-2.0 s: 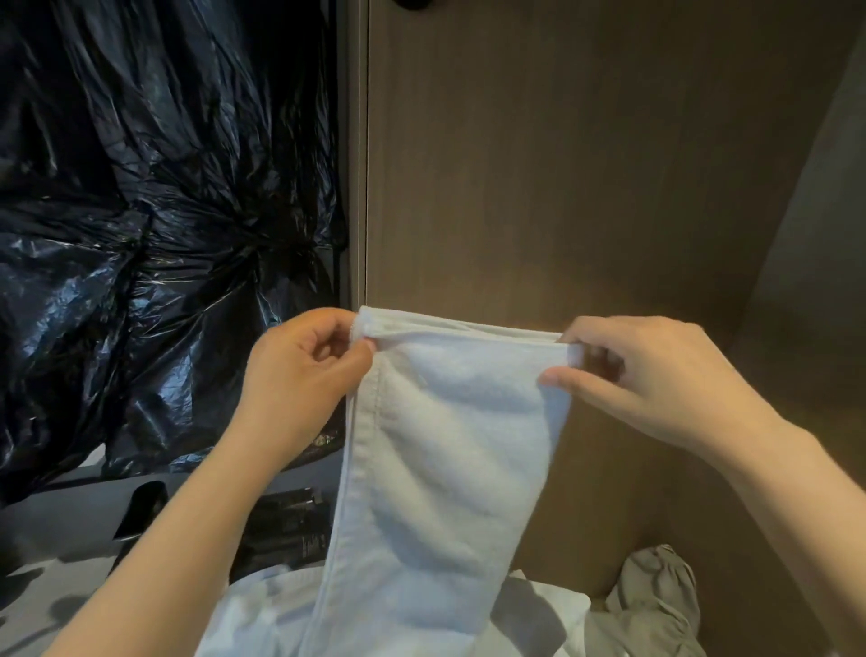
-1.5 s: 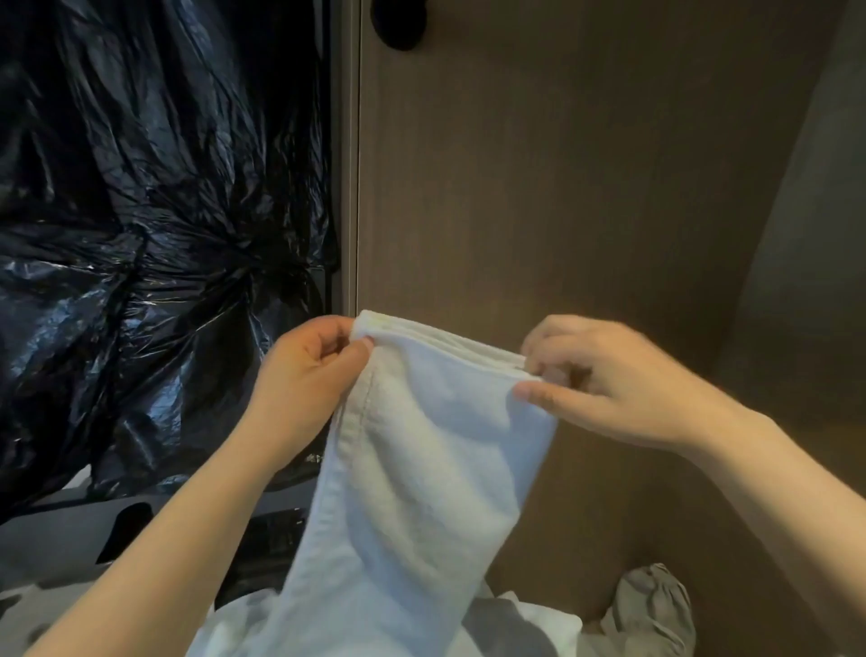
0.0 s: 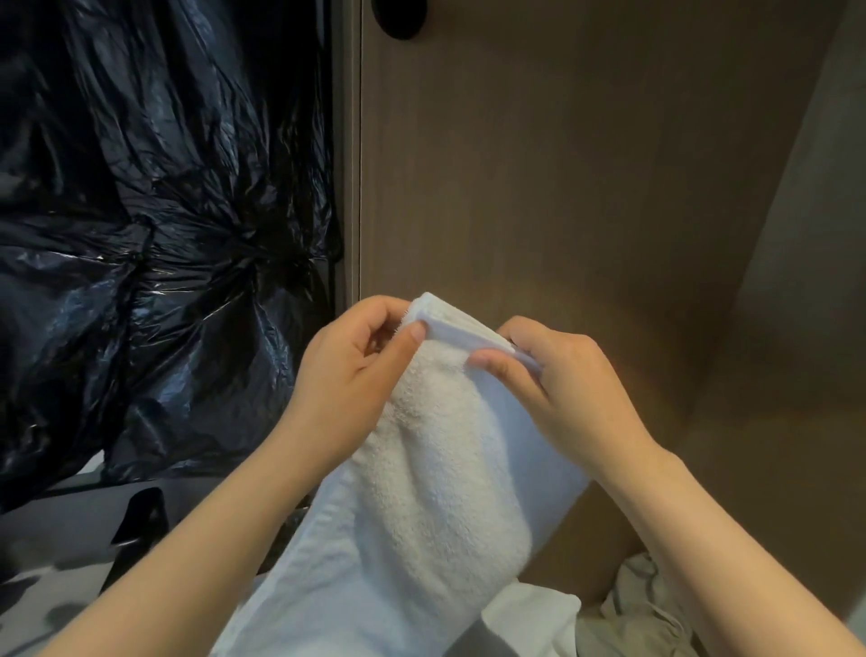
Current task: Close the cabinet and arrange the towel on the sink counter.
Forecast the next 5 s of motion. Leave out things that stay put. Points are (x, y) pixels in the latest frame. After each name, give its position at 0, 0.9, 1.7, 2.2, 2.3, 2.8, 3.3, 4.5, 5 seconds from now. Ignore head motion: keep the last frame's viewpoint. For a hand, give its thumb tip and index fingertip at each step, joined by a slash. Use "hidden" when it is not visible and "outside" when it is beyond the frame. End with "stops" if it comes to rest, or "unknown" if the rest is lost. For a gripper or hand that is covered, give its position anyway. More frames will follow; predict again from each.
white terry hand towel: (433, 501) (441, 534) outside outside outside outside outside outside outside
left hand: (416, 321)/(431, 327) (350, 491)/(342, 518) (425, 619)/(392, 636) (449, 593)/(434, 604) (441, 591)/(427, 602) (318, 648)/(313, 617) outside outside (305, 602)/(294, 641)
right hand: (474, 350)/(491, 363) (463, 351)/(475, 380) (572, 606)/(589, 655) (578, 625)/(579, 656) (575, 627)/(570, 656) (443, 622)/(436, 602) (395, 616)/(401, 612) (382, 606)/(390, 605) (380, 616)/(387, 610)

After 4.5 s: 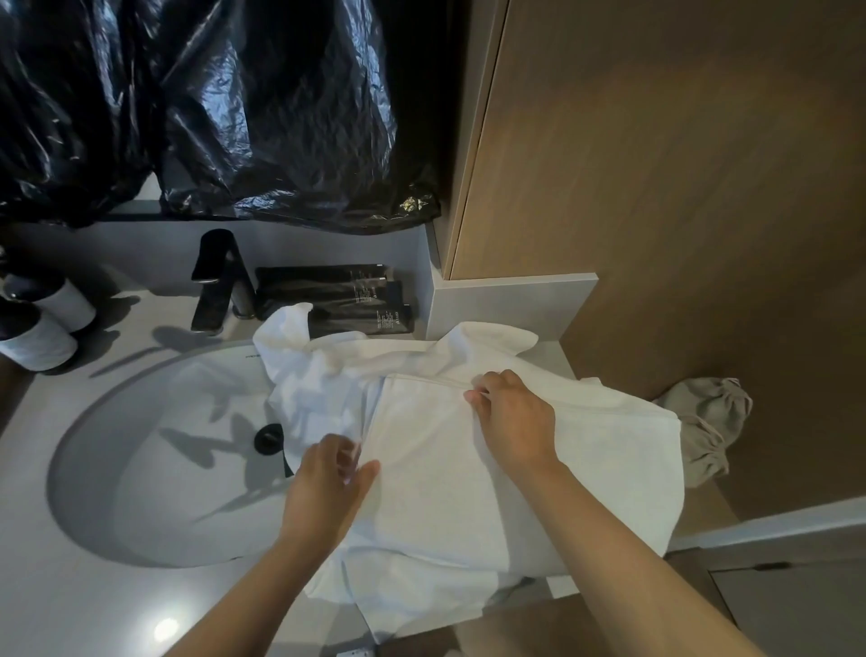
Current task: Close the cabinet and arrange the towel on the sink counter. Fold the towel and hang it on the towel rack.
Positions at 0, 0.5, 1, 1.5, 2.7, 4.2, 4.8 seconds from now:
white terry hand towel: (494, 488) (493, 486) (500, 480) (529, 485) (645, 502) (668, 495) hidden
left hand: (372, 460)/(352, 464) (394, 366)/(382, 394) (396, 376)/(367, 376) (524, 398)/(518, 382) (696, 574)/(643, 490) (738, 403)/(741, 413) unknown
right hand: (473, 385)/(479, 384) (472, 394)/(476, 388) (490, 396)/(494, 385) (654, 458)/(654, 446) (666, 395)/(672, 421) (759, 484)/(772, 492) unknown

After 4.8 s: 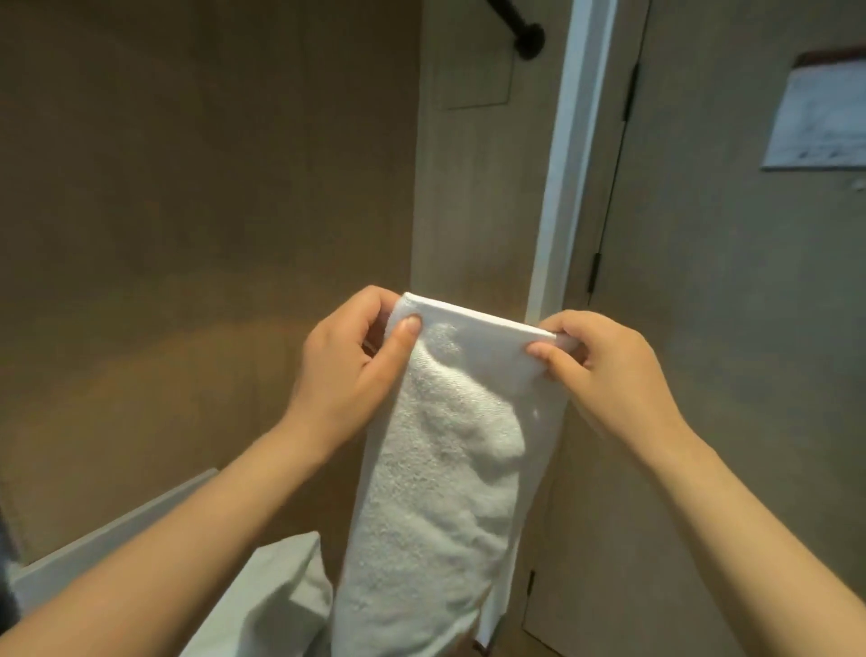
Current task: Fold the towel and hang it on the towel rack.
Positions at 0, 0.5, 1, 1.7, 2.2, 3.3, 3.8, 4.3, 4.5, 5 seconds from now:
white terry hand towel: (440, 481) (622, 400) (592, 301) (513, 246) (498, 198) (481, 114) (491, 113) stops
left hand: (413, 317)/(409, 332) (588, 284)/(581, 298) (558, 233)/(554, 241) (496, 185)/(486, 191) (498, 141)/(499, 126) outside (529, 16)/outside (523, 17)/outside stops
right hand: (531, 346)/(535, 348) (690, 317)/(689, 323) (636, 241)/(634, 243) (516, 186)/(514, 178) (503, 149)/(511, 120) outside/(513, 22) outside/(508, 13) (554, 19)/(540, 20) (536, 76)/(527, 72) (546, 47)/(526, 53)

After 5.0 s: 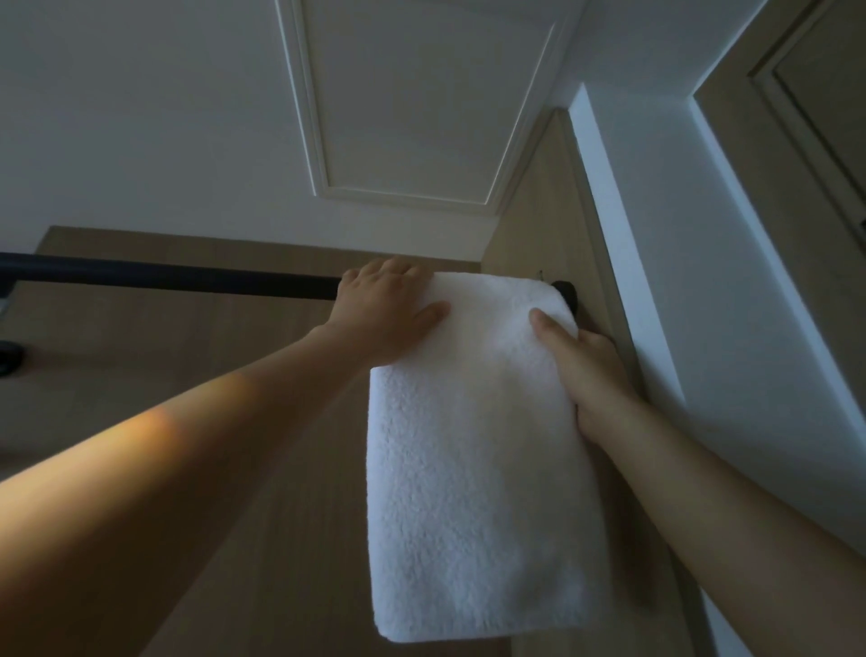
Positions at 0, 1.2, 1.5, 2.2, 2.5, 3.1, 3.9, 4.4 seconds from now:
white terry hand towel: (480, 440) (481, 413) (473, 378) (468, 380) (473, 377) (455, 346) (456, 354) (450, 356)
left hand: (445, 299)/(427, 273) (401, 280)/(381, 309) (406, 246)/(379, 241) (432, 285)/(378, 271) (419, 348)/(402, 369) (408, 286)/(381, 321) (410, 357)/(398, 387) (409, 385)/(389, 415)
right hand: (536, 309)/(535, 327) (544, 288)/(542, 316) (526, 268)/(542, 282) (515, 329)/(533, 340) (527, 346)/(529, 369) (516, 275)/(525, 296) (510, 394)/(508, 398) (511, 400)/(502, 410)

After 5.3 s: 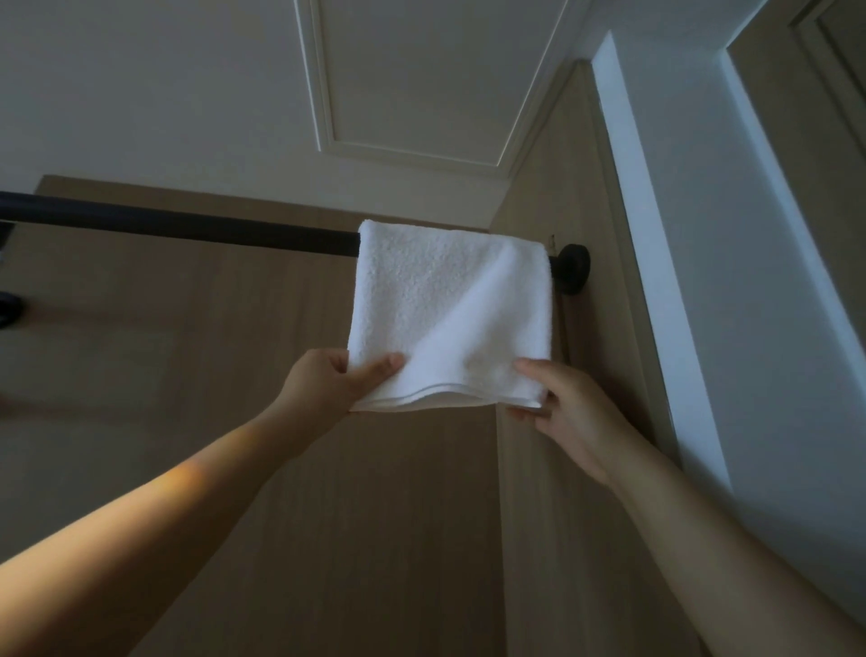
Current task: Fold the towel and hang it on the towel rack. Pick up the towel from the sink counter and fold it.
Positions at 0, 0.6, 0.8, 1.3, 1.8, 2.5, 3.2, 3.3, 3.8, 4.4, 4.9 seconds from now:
white terry hand towel: (453, 314) (455, 317) (455, 317) (445, 322) (442, 323) (477, 328) (483, 314) (483, 314) hidden hidden hidden
left hand: (403, 354)/(367, 391) (408, 300)/(368, 314) (395, 281)/(380, 310) (393, 285)/(377, 306) (396, 287)/(384, 308) (433, 295)/(423, 310) (441, 432)/(419, 428) (440, 506)/(422, 482) outside unknown
right hand: (510, 364)/(491, 365) (516, 376)/(507, 395) (529, 390)/(538, 380) (431, 236)/(441, 235) (433, 234)/(450, 248) (473, 244)/(490, 255) (500, 440)/(514, 399) (500, 507)/(509, 465) outside unknown

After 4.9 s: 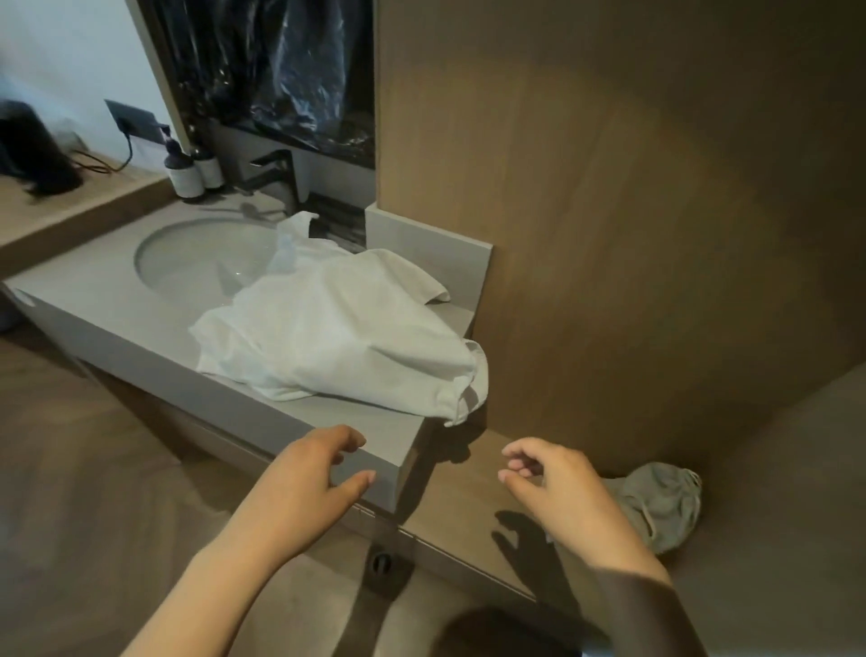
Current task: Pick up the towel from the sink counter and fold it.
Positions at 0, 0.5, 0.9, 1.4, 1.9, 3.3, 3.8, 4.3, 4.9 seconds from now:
large white smooth towel: (345, 329) (345, 329) (345, 329) (345, 329) (309, 342) (337, 296) (339, 327) (334, 333) (339, 270)
left hand: (380, 470)/(372, 432) (316, 379)/(316, 360) (304, 286)/(303, 274) (300, 242)/(302, 234) (337, 275)/(344, 265) (298, 179)/(315, 171) (301, 264)/(300, 267) (297, 258)/(320, 227) (293, 222)/(299, 215)
right hand: (498, 472)/(494, 452) (426, 367)/(427, 359) (394, 281)/(407, 288) (369, 266)/(369, 270) (307, 301)/(303, 294) (314, 284)/(343, 253) (354, 265)/(402, 274) (357, 272)/(361, 298) (344, 146)/(344, 158)

